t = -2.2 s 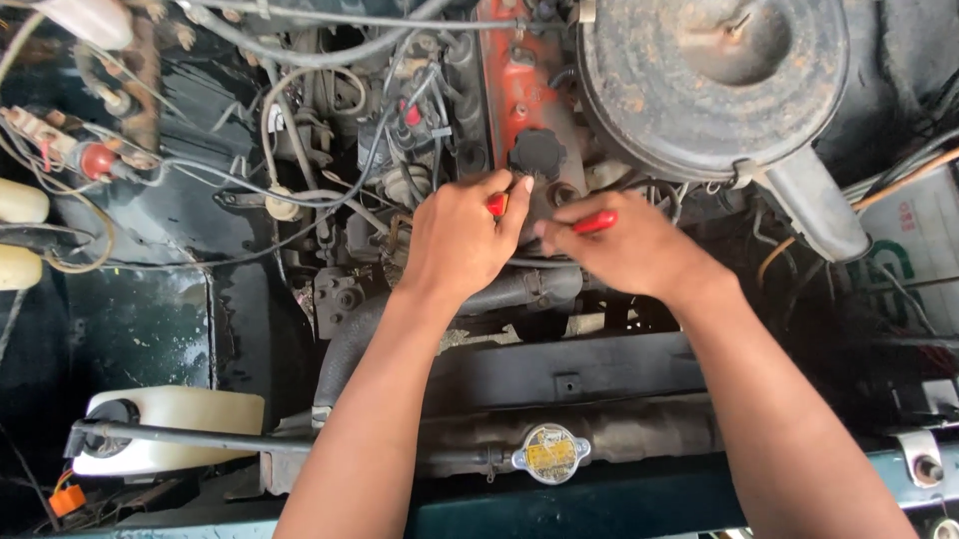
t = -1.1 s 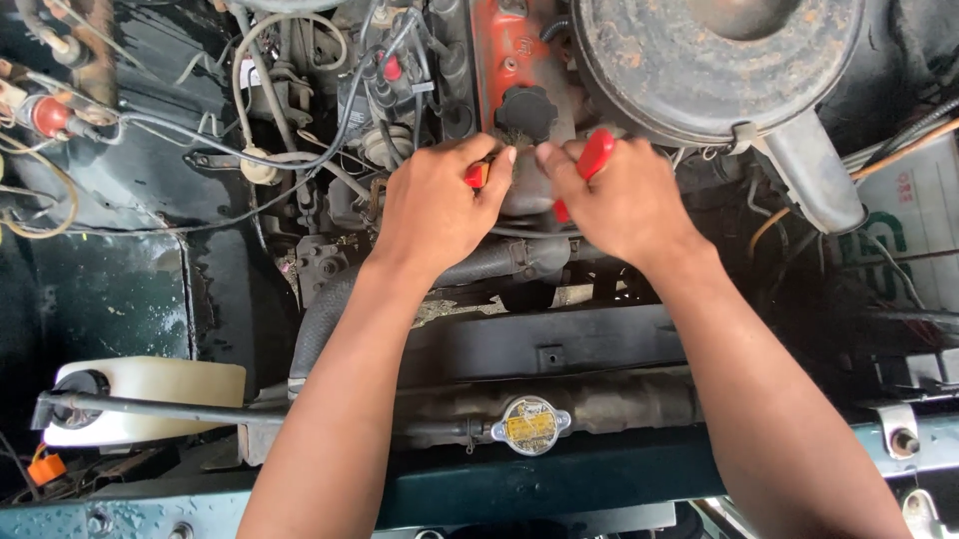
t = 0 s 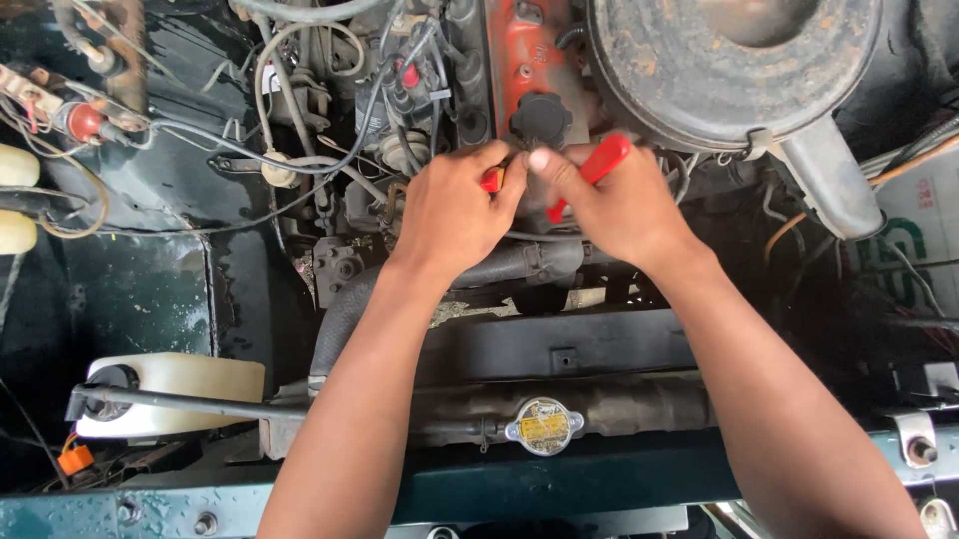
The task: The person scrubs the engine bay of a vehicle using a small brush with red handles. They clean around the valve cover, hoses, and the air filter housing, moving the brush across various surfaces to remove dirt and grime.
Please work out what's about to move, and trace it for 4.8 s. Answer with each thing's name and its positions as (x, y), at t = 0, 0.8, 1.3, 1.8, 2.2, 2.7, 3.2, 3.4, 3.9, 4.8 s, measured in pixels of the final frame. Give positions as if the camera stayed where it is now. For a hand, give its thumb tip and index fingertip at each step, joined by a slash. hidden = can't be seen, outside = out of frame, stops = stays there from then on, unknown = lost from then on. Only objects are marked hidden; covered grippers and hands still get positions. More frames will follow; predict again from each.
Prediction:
small brush with pale bristles and red-tipped wooden handle: (502, 169) (501, 169) (503, 172) (497, 171) (470, 177) (516, 198) (430, 177) (499, 209) (492, 213) (456, 214)
red-handled brush with dark bristles: (581, 183) (571, 177) (556, 190) (611, 159) (574, 174) (618, 146) (617, 145) (612, 144) (600, 148) (592, 151)
left hand: (521, 163)/(514, 172) (520, 160)/(509, 181) (519, 164)/(510, 189) (521, 156)/(507, 175) (488, 159)/(469, 197) (544, 182)/(488, 222) (438, 165)/(406, 206) (514, 197)/(464, 222) (507, 198)/(461, 230) (475, 204)/(478, 230)
right hand: (529, 153)/(550, 210) (547, 174)/(562, 214) (539, 180)/(543, 214) (586, 172)/(608, 190) (554, 167)/(550, 197) (608, 128)/(609, 155) (610, 125)/(612, 152) (601, 128)/(602, 149) (582, 136)/(586, 151) (575, 145)/(581, 164)

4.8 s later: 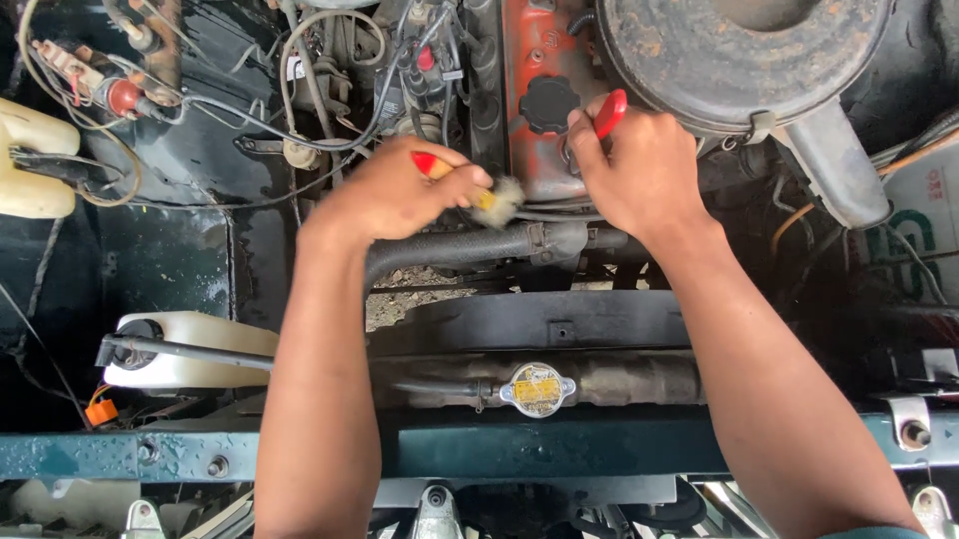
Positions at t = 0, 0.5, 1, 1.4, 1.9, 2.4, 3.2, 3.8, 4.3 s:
small brush with pale bristles and red-tipped wooden handle: (463, 184) (417, 164) (437, 174) (394, 179) (434, 183) (416, 171) (417, 164) (466, 126) (470, 116)
red-handled brush with dark bristles: (598, 129) (592, 131) (588, 133) (589, 130) (583, 135) (585, 132) (586, 133) (615, 102) (598, 132)
left hand: (481, 175)/(484, 202) (434, 160)/(443, 163) (453, 177)/(468, 173) (409, 175)/(409, 176) (458, 181)/(460, 182) (434, 164)/(432, 166) (436, 154)/(434, 172) (476, 115)/(492, 121) (483, 111)/(486, 122)
right hand: (580, 122)/(587, 142) (574, 127)/(586, 155) (568, 129)/(578, 149) (570, 127)/(587, 160) (565, 132)/(572, 143) (565, 130)/(577, 146) (563, 132)/(586, 162) (609, 90)/(597, 102) (579, 120)/(587, 140)

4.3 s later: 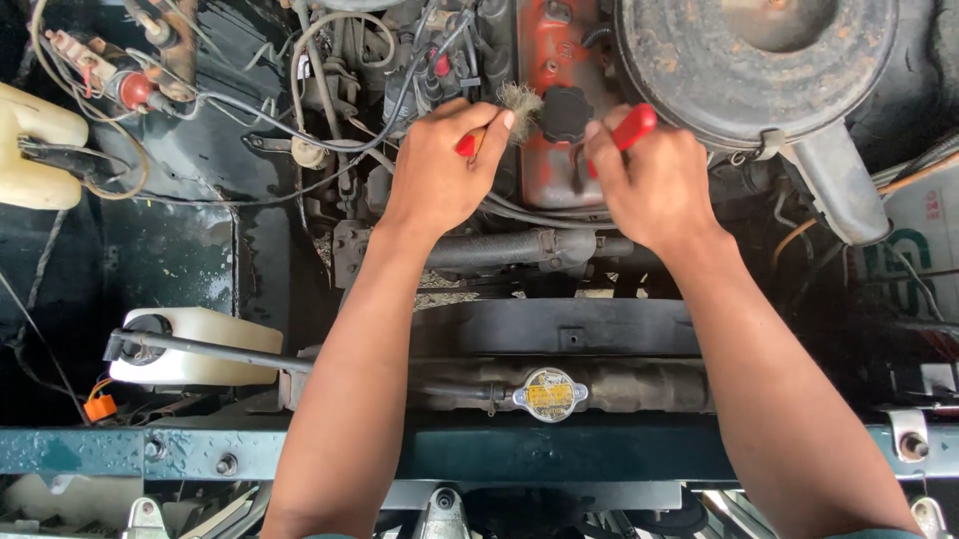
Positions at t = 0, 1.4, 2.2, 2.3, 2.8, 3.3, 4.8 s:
red-handled brush with dark bristles: (616, 144) (555, 167) (556, 179) (570, 178) (563, 182) (602, 165) (645, 143)
left hand: (507, 120)/(508, 130) (503, 111)/(497, 127) (502, 113)/(500, 134) (502, 112)/(499, 133) (502, 114)/(498, 136) (511, 123)/(510, 140) (520, 139)/(525, 141)
right hand: (599, 132)/(604, 152) (531, 167)/(535, 152) (541, 177)/(541, 174) (558, 182)/(559, 174) (556, 198)/(547, 188) (590, 168)/(570, 163) (630, 149)/(603, 157)

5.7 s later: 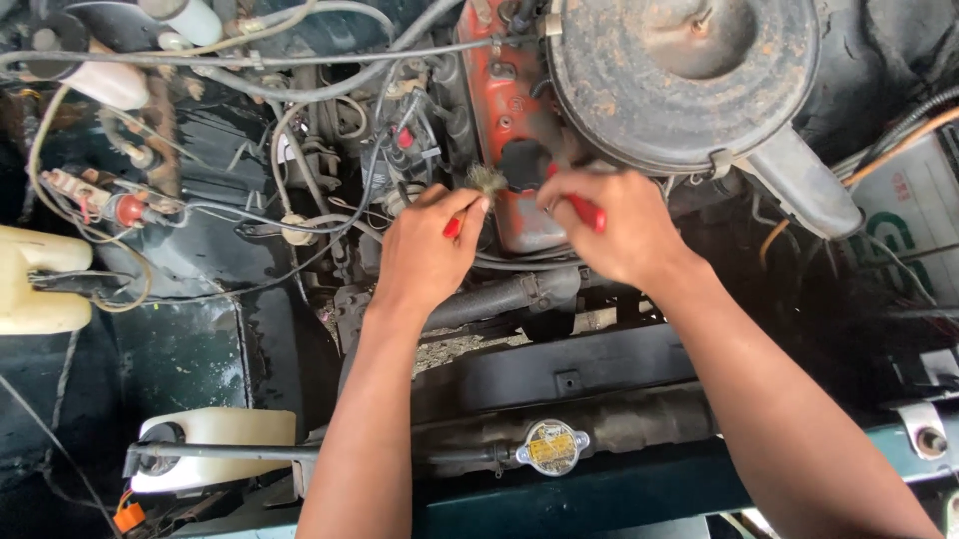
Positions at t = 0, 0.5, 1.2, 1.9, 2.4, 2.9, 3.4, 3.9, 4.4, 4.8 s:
small brush with pale bristles and red-tipped wooden handle: (469, 204) (468, 202) (464, 201) (461, 195) (465, 199) (462, 198) (458, 187) (487, 186) (483, 235) (488, 200)
red-handled brush with dark bristles: (569, 192) (559, 209) (570, 180) (562, 212) (589, 180) (575, 174) (565, 183) (617, 169) (608, 192) (590, 190)
left hand: (483, 207)/(488, 205) (478, 204)/(483, 204) (477, 203)/(481, 200) (473, 199)/(477, 196) (476, 200)/(482, 201) (474, 199)/(478, 196) (474, 196)/(476, 181) (491, 205)/(498, 175) (482, 243)/(488, 242) (488, 215)/(500, 205)
right hand: (558, 204)/(539, 201) (562, 215)/(550, 218) (566, 198)/(543, 195) (563, 228)/(554, 236) (584, 195)/(557, 207) (560, 184)/(536, 172) (548, 174)/(527, 182) (597, 161)/(565, 158) (593, 185)/(581, 183) (591, 200)/(583, 179)

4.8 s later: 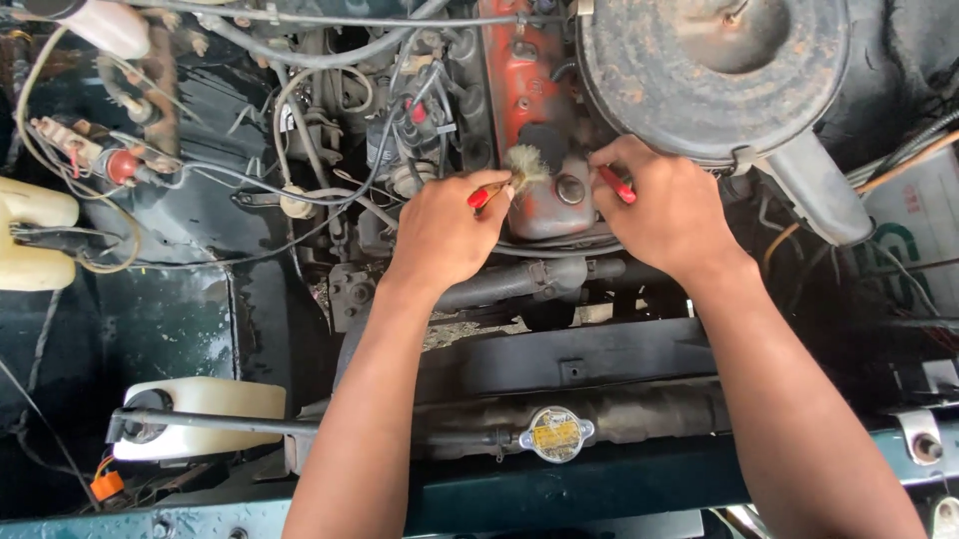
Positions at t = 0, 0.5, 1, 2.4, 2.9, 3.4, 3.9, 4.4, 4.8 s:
small brush with pale bristles and red-tipped wooden handle: (503, 181) (507, 169) (506, 168) (508, 171) (508, 172) (509, 169) (539, 167) (720, 35) (682, 93)
red-handled brush with dark bristles: (608, 178) (620, 160) (607, 164) (591, 164) (738, 86) (682, 107) (672, 139) (804, 112) (786, 106)
left hand: (504, 196)/(515, 187) (515, 183)/(515, 158) (516, 182)/(513, 156) (515, 184)/(515, 156) (511, 181)/(510, 152) (514, 181)/(516, 150) (547, 179)/(556, 143) (736, 54)/(726, 0) (693, 112)/(689, 75)
right hand: (608, 189)/(601, 166) (605, 165)/(638, 181) (589, 167)/(624, 190) (580, 166)/(610, 185) (736, 76)/(717, 80) (674, 95)/(662, 104) (655, 138)/(645, 121) (787, 99)/(788, 97) (785, 93)/(745, 93)

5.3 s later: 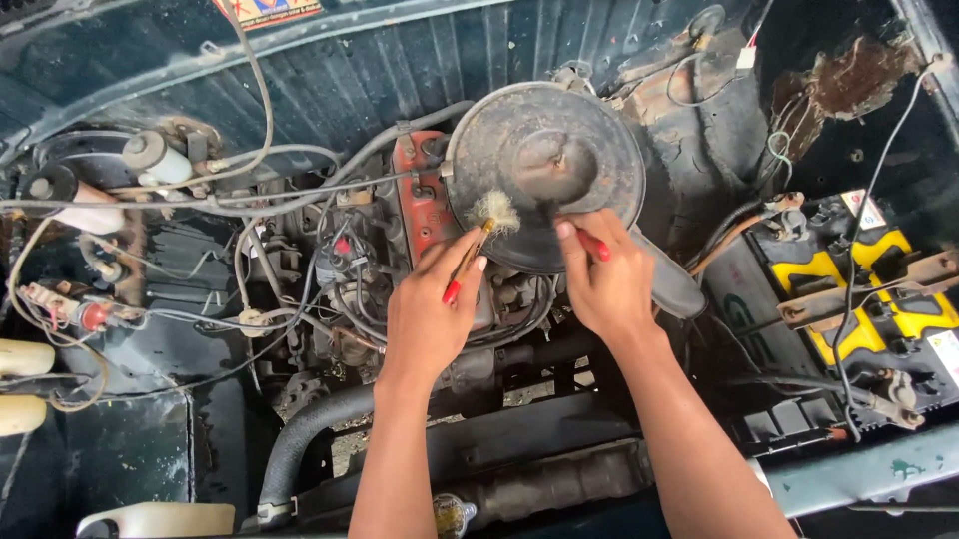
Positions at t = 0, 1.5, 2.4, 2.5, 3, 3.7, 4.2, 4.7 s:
small brush with pale bristles and red-tipped wooden handle: (475, 249) (488, 255) (491, 250) (514, 259) (500, 244) (542, 217) (544, 196) (564, 200)
red-handled brush with dark bristles: (577, 234) (605, 221) (602, 221) (599, 222) (595, 220) (596, 218) (594, 218) (603, 216)
left hand: (479, 261)/(482, 231) (498, 272)/(499, 243) (490, 271)/(497, 244) (517, 286)/(525, 251) (514, 257)/(506, 236) (557, 224)/(539, 254) (549, 208)/(530, 208) (572, 210)/(557, 201)
right hand: (564, 225)/(560, 228) (600, 209)/(590, 212) (592, 212)/(583, 211) (586, 213)/(578, 212) (584, 213)/(579, 210) (588, 215)/(580, 214) (584, 215)/(576, 211) (593, 212)/(582, 208)

